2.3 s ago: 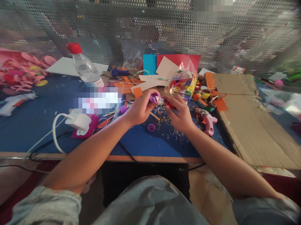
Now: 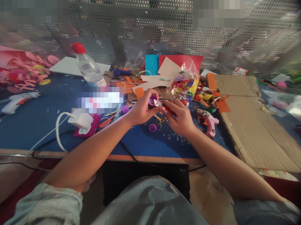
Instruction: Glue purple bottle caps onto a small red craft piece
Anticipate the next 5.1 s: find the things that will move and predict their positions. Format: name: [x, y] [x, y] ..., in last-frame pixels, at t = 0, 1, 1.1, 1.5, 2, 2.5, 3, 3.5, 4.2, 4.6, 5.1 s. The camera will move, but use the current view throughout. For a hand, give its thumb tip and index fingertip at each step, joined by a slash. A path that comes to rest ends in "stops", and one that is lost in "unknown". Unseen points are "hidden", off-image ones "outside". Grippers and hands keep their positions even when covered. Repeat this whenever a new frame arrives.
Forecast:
purple bottle cap: [153, 101] [152, 102] [152, 103] [152, 101] [152, 104] [151, 106] [152, 105] [153, 108] [154, 106] [154, 108] [153, 103]
red and black utility knife: [168, 109] [168, 109] [168, 109] [168, 109] [167, 111] [166, 112] [167, 112] [167, 115] [167, 112] [167, 114] [168, 110]
left hand: [166, 111]/[157, 101] [168, 112]/[155, 100] [168, 112]/[154, 101] [168, 111]/[156, 99] [170, 110]/[154, 105] [168, 109]/[153, 107] [169, 112]/[155, 104] [167, 110]/[154, 107] [170, 112]/[156, 103] [169, 110]/[155, 107] [171, 113]/[157, 101]
right hand: [164, 110]/[158, 101] [163, 110]/[158, 101] [163, 110]/[157, 102] [164, 110]/[158, 101] [163, 111]/[157, 103] [162, 113]/[155, 105] [162, 113]/[156, 105] [161, 116]/[155, 107] [162, 114]/[157, 105] [162, 115]/[156, 106] [163, 112]/[158, 103]

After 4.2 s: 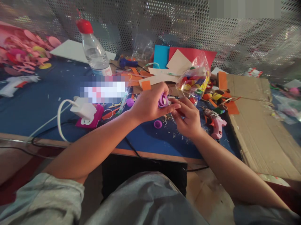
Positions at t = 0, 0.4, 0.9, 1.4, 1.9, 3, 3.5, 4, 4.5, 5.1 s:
purple bottle cap: [163, 101] [163, 103] [163, 98] [162, 99] [163, 96] [162, 101] [162, 101] [159, 98] [166, 99] [172, 100]
red and black utility knife: [177, 109] [176, 111] [178, 107] [178, 106] [178, 108] [176, 109] [176, 109] [176, 109] [182, 113] [191, 102]
left hand: [181, 109]/[165, 98] [180, 107]/[164, 102] [182, 110]/[167, 95] [182, 111]/[167, 97] [181, 112]/[168, 92] [181, 108]/[163, 101] [181, 107]/[163, 102] [182, 109]/[161, 97] [177, 98]/[165, 110] [182, 106]/[172, 107]
right hand: [171, 111]/[166, 100] [170, 111]/[164, 101] [172, 108]/[167, 98] [172, 108]/[167, 98] [173, 108]/[167, 98] [170, 110]/[163, 104] [170, 110]/[163, 104] [168, 112]/[167, 104] [167, 111]/[167, 111] [177, 105]/[177, 105]

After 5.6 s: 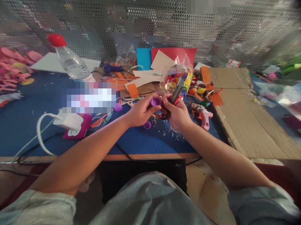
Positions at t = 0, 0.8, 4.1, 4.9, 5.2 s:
purple bottle cap: [156, 102] [159, 108] hidden [143, 105] [145, 109]
purple bottle cap: [147, 125] [147, 125] [147, 125] [154, 106] [155, 103]
red and black utility knife: [174, 96] [183, 88] [157, 118] [164, 107] [164, 107]
left hand: [163, 108]/[161, 101] [161, 109]/[161, 107] unknown
right hand: [162, 98]/[163, 100] [172, 85]/[177, 94] [154, 121]/[148, 116] [152, 111]/[155, 102] [154, 109]/[153, 100]

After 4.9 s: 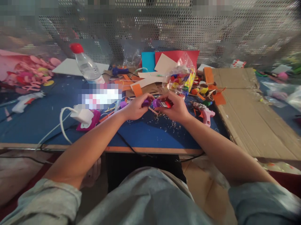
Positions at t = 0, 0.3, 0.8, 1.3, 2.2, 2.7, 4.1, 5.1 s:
purple bottle cap: [146, 103] [148, 107] [150, 112] stops
purple bottle cap: [156, 104] [157, 101] [156, 103] [153, 104] [145, 98] [144, 95] [145, 101] [143, 101]
left hand: [147, 108]/[154, 101] [147, 107]/[154, 102] [151, 113]/[151, 111] [156, 109]/[156, 102] [147, 91]/[147, 94] [151, 97]/[149, 95] [153, 108]/[147, 101] [153, 109]/[144, 102]
right hand: [154, 108]/[157, 101] [156, 106]/[156, 98] [157, 107]/[155, 99] [154, 110]/[151, 103] [156, 107]/[153, 100] [157, 107]/[151, 98] [154, 108]/[153, 104] [154, 108]/[152, 104]

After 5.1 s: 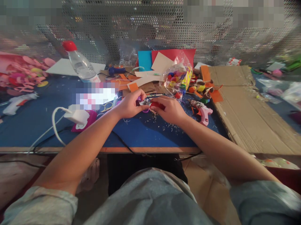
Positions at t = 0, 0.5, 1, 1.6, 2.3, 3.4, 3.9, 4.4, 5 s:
left hand: [150, 107]/[141, 101] [151, 107]/[141, 101] [152, 109]/[143, 98] [151, 108]/[142, 100] [152, 111]/[142, 103] [151, 110]/[142, 108] stops

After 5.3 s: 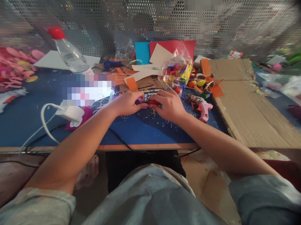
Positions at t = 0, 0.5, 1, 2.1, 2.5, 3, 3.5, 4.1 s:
left hand: [148, 106]/[143, 102] [149, 106]/[141, 104] [148, 107]/[138, 105] [149, 105]/[141, 102] [150, 105]/[144, 100] [147, 106]/[141, 105] [146, 106]/[142, 104] [146, 102]/[143, 93]

